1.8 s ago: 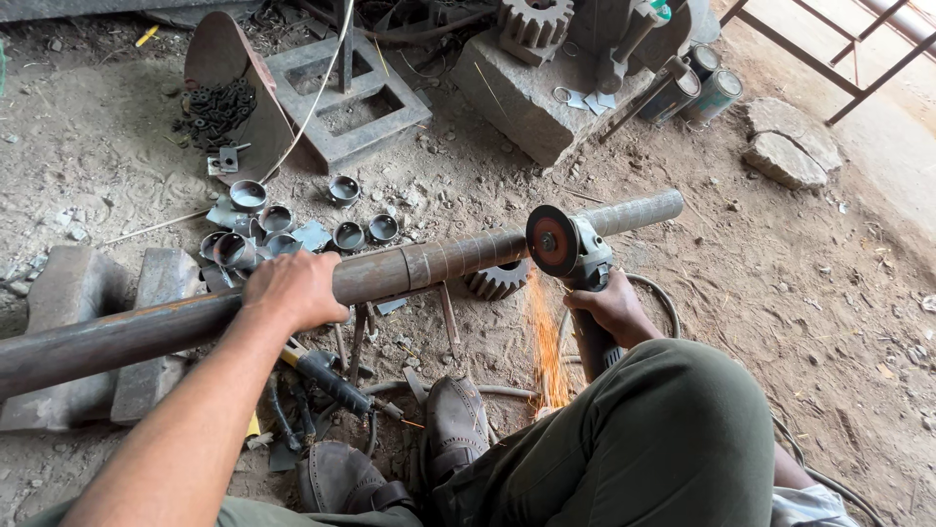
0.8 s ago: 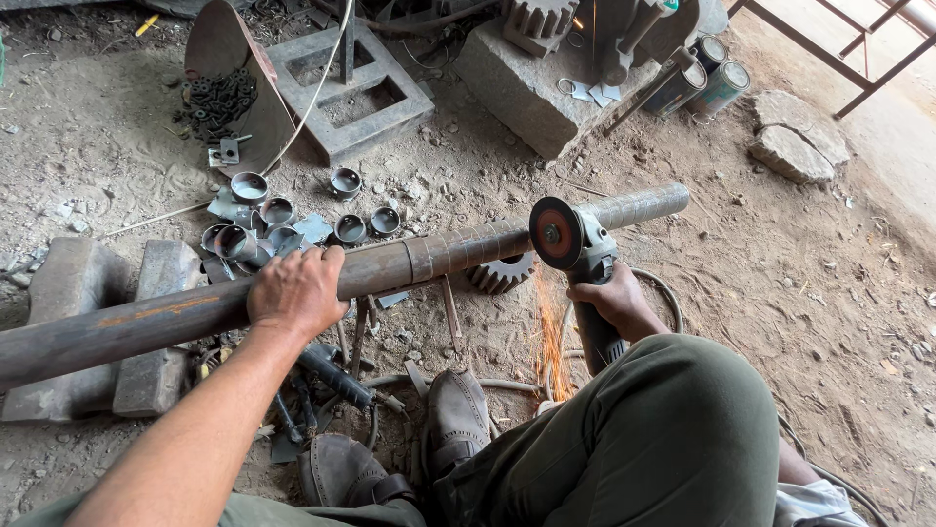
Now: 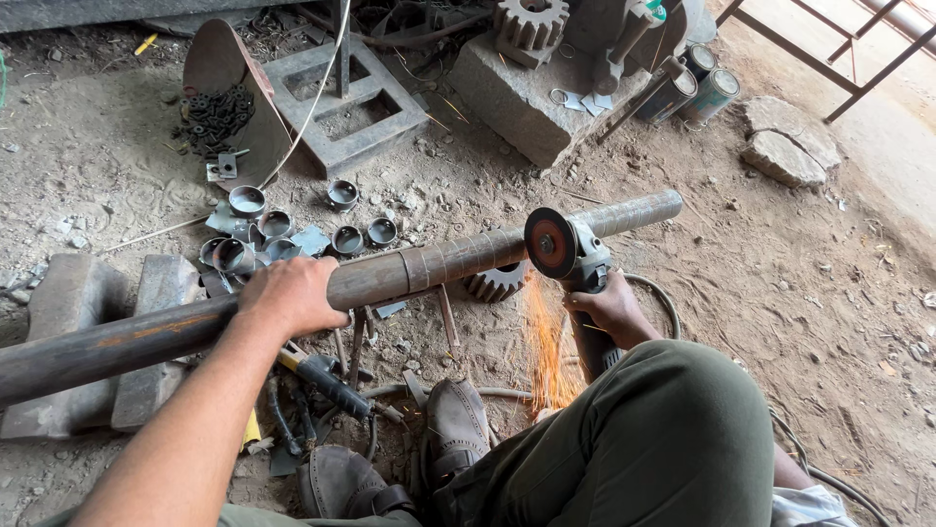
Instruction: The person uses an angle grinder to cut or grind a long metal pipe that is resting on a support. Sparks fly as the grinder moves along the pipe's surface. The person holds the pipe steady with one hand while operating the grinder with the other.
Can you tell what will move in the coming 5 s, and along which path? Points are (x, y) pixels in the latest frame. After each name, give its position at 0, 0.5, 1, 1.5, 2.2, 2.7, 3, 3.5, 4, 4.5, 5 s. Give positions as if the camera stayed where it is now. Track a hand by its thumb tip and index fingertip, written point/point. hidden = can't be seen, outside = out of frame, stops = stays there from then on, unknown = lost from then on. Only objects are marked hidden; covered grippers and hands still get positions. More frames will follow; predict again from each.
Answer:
left hand: (343, 319)/(330, 281) (338, 309)/(322, 277) (339, 311)/(323, 274) (336, 315)/(326, 276) (333, 309)/(317, 280) (325, 319)/(321, 279) (323, 314)/(313, 281) (328, 314)/(311, 281) (331, 309)/(313, 270) (325, 320)/(323, 277) (317, 306)/(310, 278)

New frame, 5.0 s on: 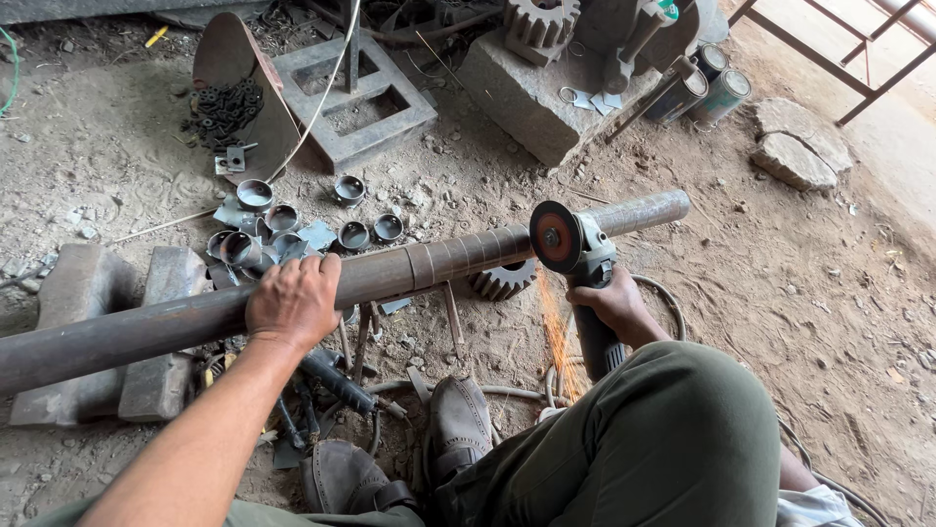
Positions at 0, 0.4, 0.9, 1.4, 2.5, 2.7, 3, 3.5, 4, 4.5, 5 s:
long rusty metal pipe: (370, 275) (367, 281) (369, 285) (366, 290) (369, 290) (329, 298) (291, 306) (294, 309) (366, 296) stops
angle grinder with red and black disc: (586, 268) (590, 286) (616, 289) (626, 293) (575, 296) (571, 291) (568, 286) (564, 279) (580, 305) (575, 303) (567, 307)
left hand: (329, 296)/(323, 269) (336, 309)/(323, 273) (337, 325)/(336, 283) (341, 328)/(335, 283) (329, 304)/(332, 286) (340, 282)/(344, 272) (335, 338)/(329, 280) (326, 321)/(315, 299) (325, 311)/(323, 269) (323, 329)/(329, 284) (330, 323)/(319, 287)
right hand: (559, 289)/(572, 273) (567, 305)/(571, 296) (589, 297)/(595, 292) (598, 301)/(602, 299) (547, 310)/(556, 294) (559, 310)/(570, 297) unknown

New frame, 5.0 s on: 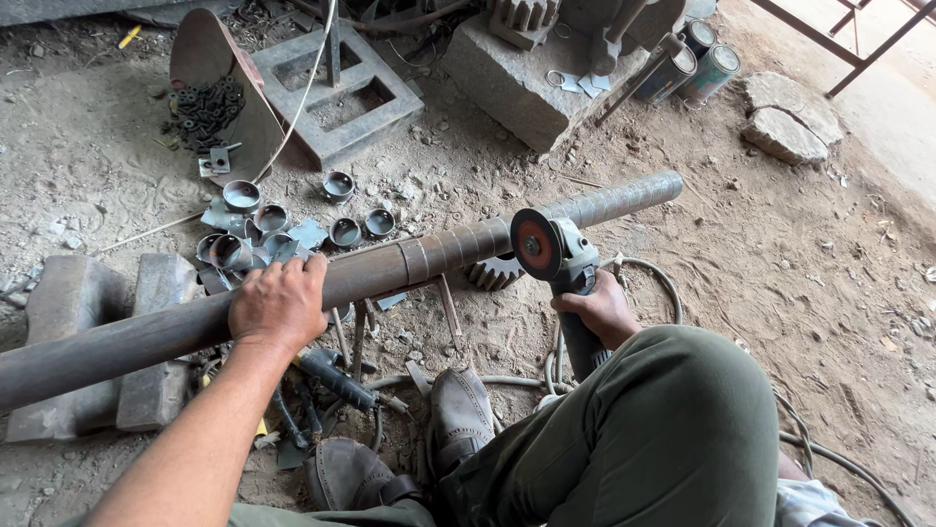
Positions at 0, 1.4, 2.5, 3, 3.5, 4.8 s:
left hand: (324, 305)/(310, 268) (343, 324)/(324, 266) (327, 308)/(309, 276) (339, 328)/(322, 282) (322, 315)/(316, 280) (332, 327)/(323, 277)

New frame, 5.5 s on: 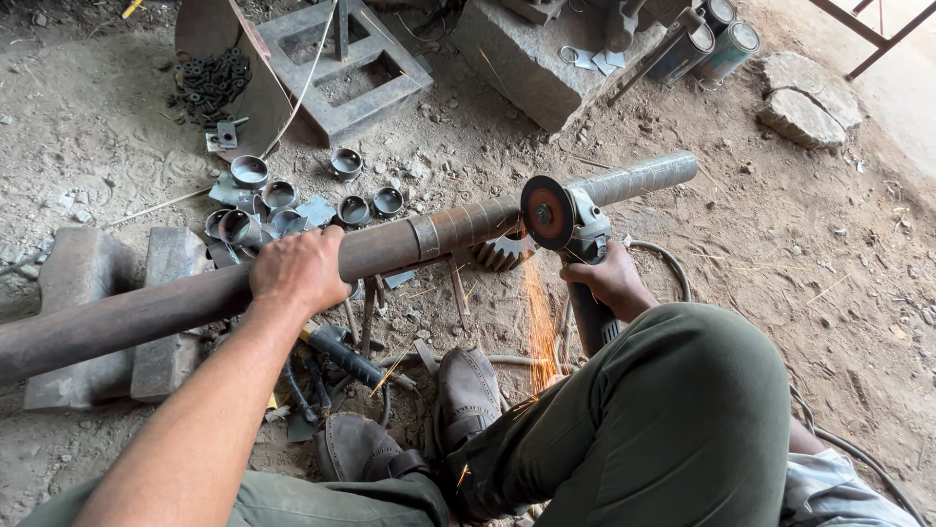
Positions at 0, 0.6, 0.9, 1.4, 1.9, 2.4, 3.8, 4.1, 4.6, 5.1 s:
left hand: (333, 276)/(330, 244) (338, 276)/(327, 244) (340, 277)/(332, 241) (337, 286)/(329, 248) (340, 284)/(324, 248) (343, 279)/(326, 243) (343, 282)/(331, 248) (343, 282)/(331, 245) (352, 290)/(336, 247) (353, 289)/(334, 257)

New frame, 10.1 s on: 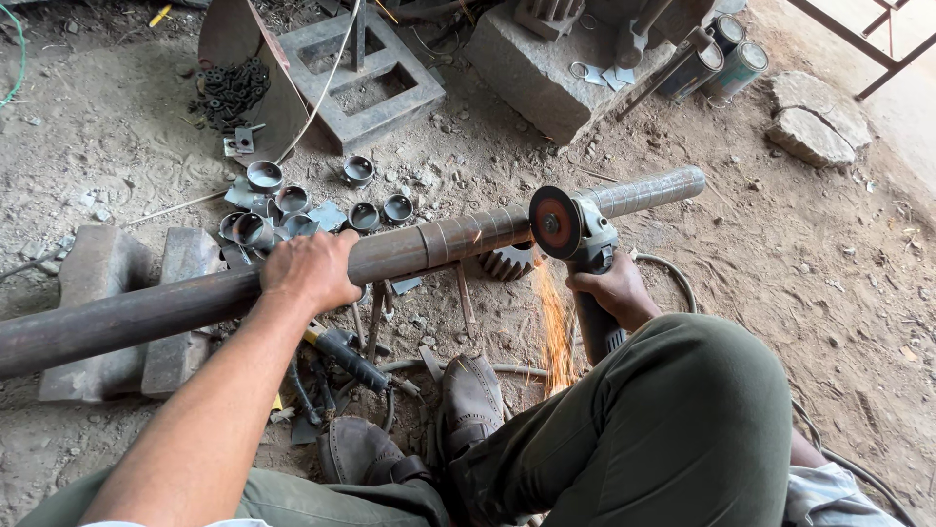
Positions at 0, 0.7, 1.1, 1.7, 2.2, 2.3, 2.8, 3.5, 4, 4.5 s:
left hand: (355, 287)/(354, 244) (361, 287)/(348, 239) (360, 290)/(355, 240) (350, 283)/(344, 253) (343, 269)/(348, 246) (347, 270)/(347, 245) (346, 271)/(347, 241) (353, 288)/(356, 243) (339, 271)/(345, 244) (333, 260)/(345, 234)

